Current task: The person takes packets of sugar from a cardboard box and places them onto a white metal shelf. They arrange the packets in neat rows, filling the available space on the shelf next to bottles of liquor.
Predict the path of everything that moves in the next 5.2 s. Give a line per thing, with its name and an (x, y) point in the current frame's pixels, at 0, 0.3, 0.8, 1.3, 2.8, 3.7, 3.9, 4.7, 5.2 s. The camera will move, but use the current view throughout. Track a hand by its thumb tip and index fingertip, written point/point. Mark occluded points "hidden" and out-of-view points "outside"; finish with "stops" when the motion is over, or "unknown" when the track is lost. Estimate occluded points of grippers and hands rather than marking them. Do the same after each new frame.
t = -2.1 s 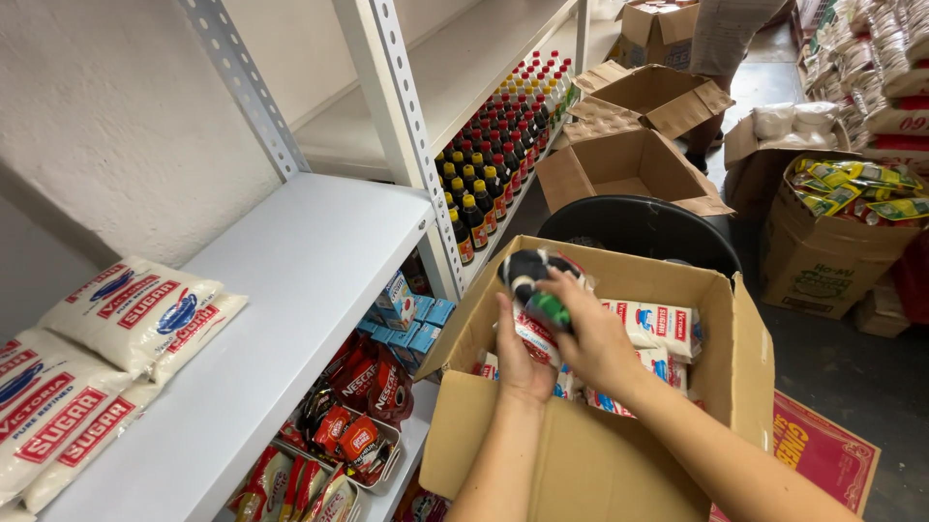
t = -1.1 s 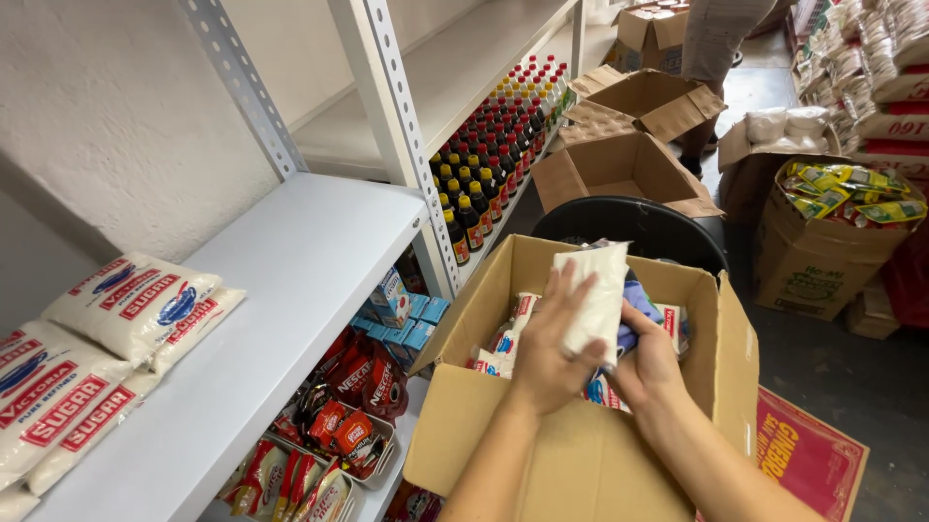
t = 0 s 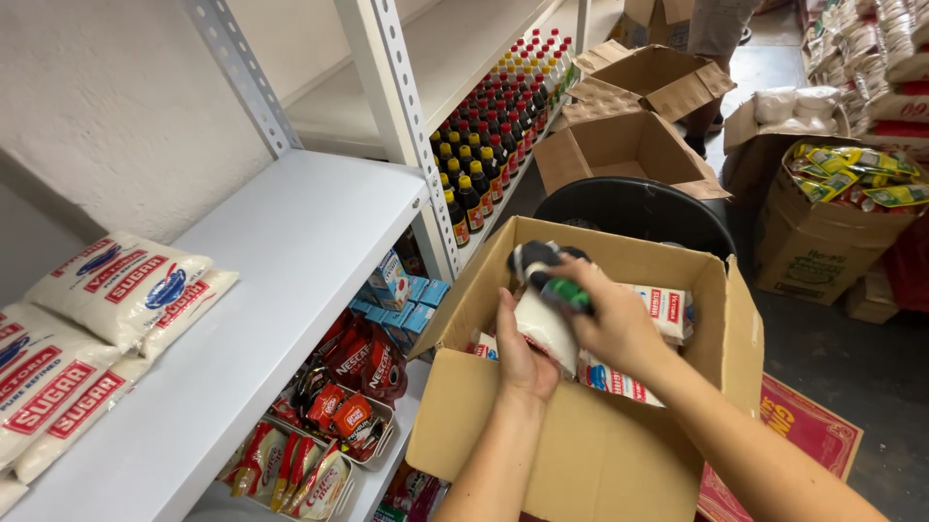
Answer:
dark patterned cloth: (549, 276) (544, 346) (592, 400) (592, 400) hidden hidden hidden hidden hidden
white Victoria sugar packet: (549, 328) (533, 290) (510, 298) (446, 337) (275, 441) hidden hidden hidden hidden
left hand: (500, 291)/(539, 272) (472, 298)/(527, 278) (507, 296)/(509, 256) (444, 342)/(410, 283) (200, 483)/(216, 443) unknown
right hand: (571, 310)/(557, 268) (606, 376)/(556, 351) (596, 273)/(579, 258) (502, 300)/(448, 276) (271, 393)/(265, 391) unknown

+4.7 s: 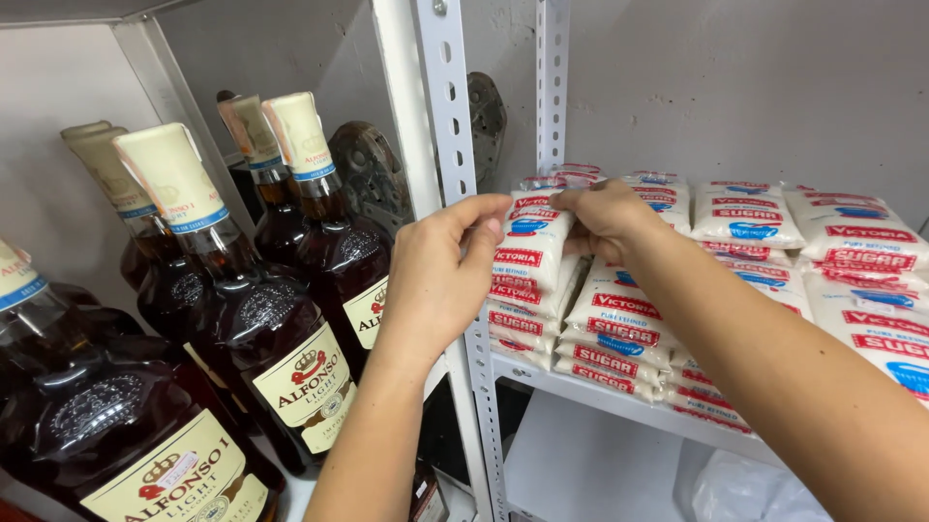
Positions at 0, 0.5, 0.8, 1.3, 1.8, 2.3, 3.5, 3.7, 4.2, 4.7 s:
left hand: (494, 221)/(502, 201) (501, 258)/(506, 232) (500, 268)/(505, 234) (513, 282)/(512, 277) (639, 245)/(620, 231) outside unknown
right hand: (552, 195)/(554, 205) (546, 216)/(561, 194) (551, 190)/(543, 176) (574, 231)/(548, 222) (739, 240)/(710, 228) outside unknown

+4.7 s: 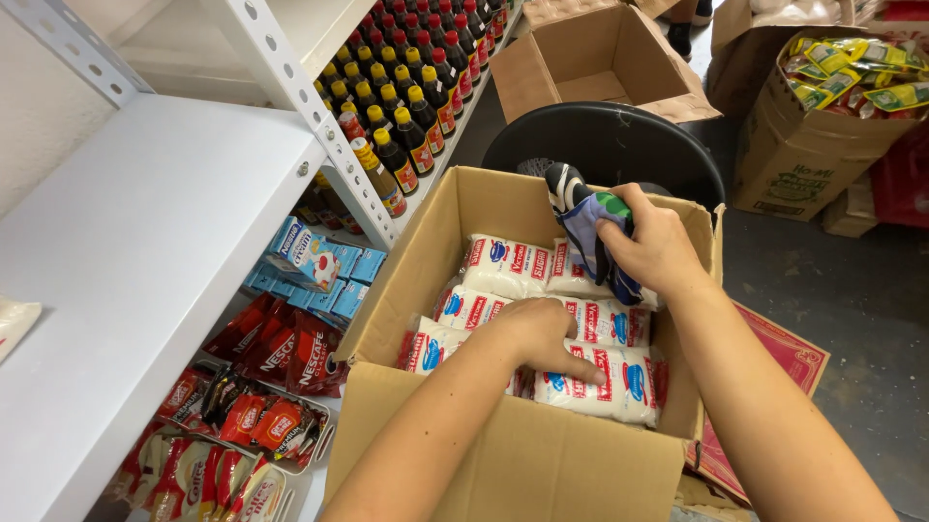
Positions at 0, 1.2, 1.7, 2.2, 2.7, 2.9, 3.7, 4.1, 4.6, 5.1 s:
dark patterned cloth: (592, 229) (616, 252) (595, 298) (588, 357) (560, 324) (483, 342) (533, 358) (551, 371) (534, 253) (453, 368)
white Victoria sugar packet: (598, 380) (545, 307) (511, 289) (488, 287) (503, 304) (476, 302) (497, 262) (519, 265) (480, 294) (474, 319)
left hand: (596, 385)/(548, 355) (570, 309)/(550, 271) (520, 300)/(506, 268) (483, 287)/(466, 244) (484, 299)/(465, 247) (449, 277)/(465, 237) (460, 310)/(476, 236) (369, 271)/(418, 235) (376, 295)/(473, 239) (396, 299)/(463, 247)
right hand: (602, 224)/(613, 195) (612, 228)/(626, 197) (587, 268)/(592, 226) (572, 270)/(582, 212) (544, 241)/(542, 212) (507, 275)/(502, 219) (573, 234)/(554, 224) (585, 246)/(551, 223) (609, 180)/(594, 131) (492, 270)/(494, 228)

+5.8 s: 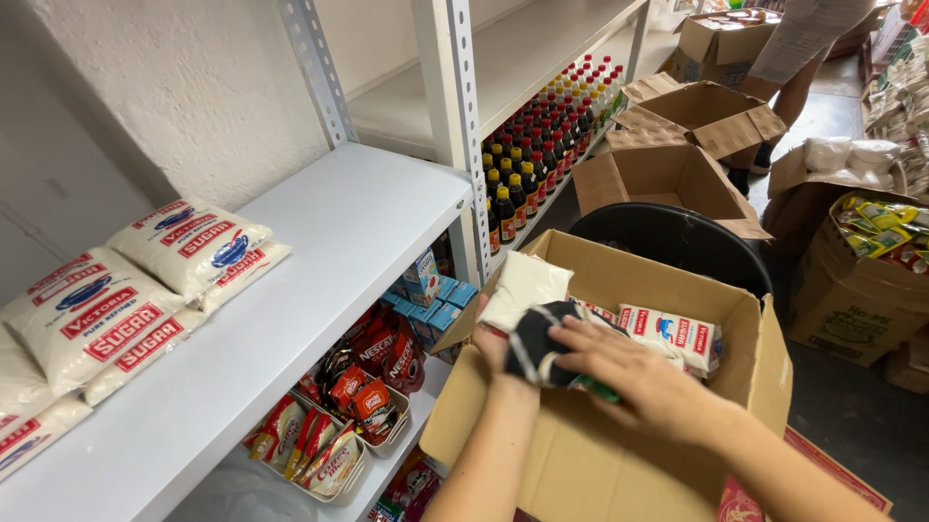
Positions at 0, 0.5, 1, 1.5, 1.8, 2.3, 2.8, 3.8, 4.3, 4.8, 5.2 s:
dark patterned cloth: (555, 345) (659, 407) (659, 407) (659, 407) (659, 407) (659, 407) (659, 407) hidden hidden hidden hidden
white Victoria sugar packet: (523, 297) (550, 304) (606, 346) (566, 318) (543, 316) (534, 325) (523, 348) (364, 308) (11, 398) outside outside
left hand: (480, 295)/(524, 262) (509, 292)/(532, 250) (600, 289)/(574, 295) (565, 295)/(548, 276) (530, 296)/(520, 279) (498, 357)/(515, 343) (466, 356)/(478, 341) (317, 349)/(307, 319) outside unknown
right hand: (598, 400)/(560, 363) (624, 283)/(599, 254) (648, 339)/(608, 317) (656, 325)/(576, 302) (574, 319)/(558, 308) (529, 319)/(533, 304) (534, 278)/(521, 293) (335, 298)/(340, 295) outside unknown

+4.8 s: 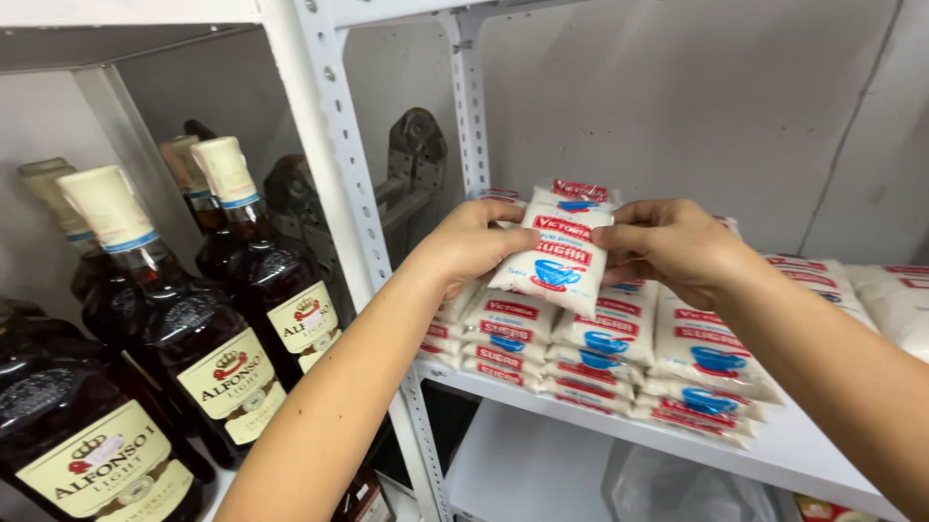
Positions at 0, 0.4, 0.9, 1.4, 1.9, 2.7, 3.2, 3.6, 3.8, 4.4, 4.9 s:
white Victoria sugar packet: (559, 246) (525, 264) (532, 283) (543, 285) (537, 288) (536, 282) (525, 284) (525, 284) (525, 284) (525, 284) hidden
left hand: (536, 238)/(531, 222) (494, 249)/(487, 226) (485, 272)/(489, 272) (509, 337)/(544, 264) (518, 299)/(523, 254) (498, 314)/(548, 265) (495, 311)/(555, 261) (519, 246)/(560, 199) (644, 246)/(669, 207) outside outside
right hand: (599, 232)/(599, 233) (545, 241)/(547, 246) (556, 244)/(564, 261) (581, 277)/(557, 243) (567, 244)/(565, 234) (595, 251)/(553, 231) (635, 261)/(621, 251) (701, 294)/(671, 270) (778, 300)/(743, 272) outside outside

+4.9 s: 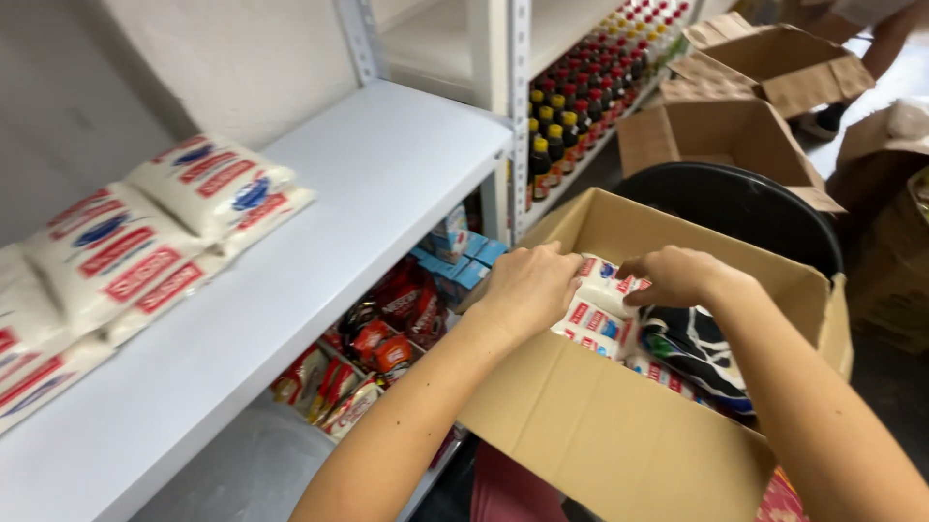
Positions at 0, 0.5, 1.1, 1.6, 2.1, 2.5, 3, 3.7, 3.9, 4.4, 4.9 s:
dark patterned cloth: (694, 355) (674, 337) (696, 327) (695, 332) (685, 325) (735, 256) (744, 225) (739, 230) (751, 211) (725, 235) (665, 222)
white Victoria sugar packet: (602, 280) (602, 280) (634, 289) (629, 280) (626, 282) (634, 287) (608, 276) (608, 276) hidden hidden hidden
white Victoria sugar packet: hidden (722, 282) (722, 282) (722, 282) (722, 282) (722, 282) (717, 281) (717, 285) (686, 248) (658, 231) (646, 233)
left hand: (579, 281)/(574, 273) (621, 272)/(623, 266) (632, 277)/(599, 257) (623, 260)/(599, 263) (642, 281)/(599, 263) (625, 266)/(628, 250) (705, 300)/(680, 267) (699, 302)/(678, 283) (663, 255)/(663, 253) (610, 239)/(608, 229) (603, 245)/(616, 220)
right hand: (625, 296)/(617, 271) (653, 369)/(646, 327) (682, 342)/(685, 303) (680, 330)/(684, 314) (680, 348)/(673, 318) (722, 260)/(749, 249) (740, 249)/(760, 230) (739, 240)/(753, 227) (744, 230)/(768, 207) (722, 233)/(740, 215) (616, 270)/(633, 215)

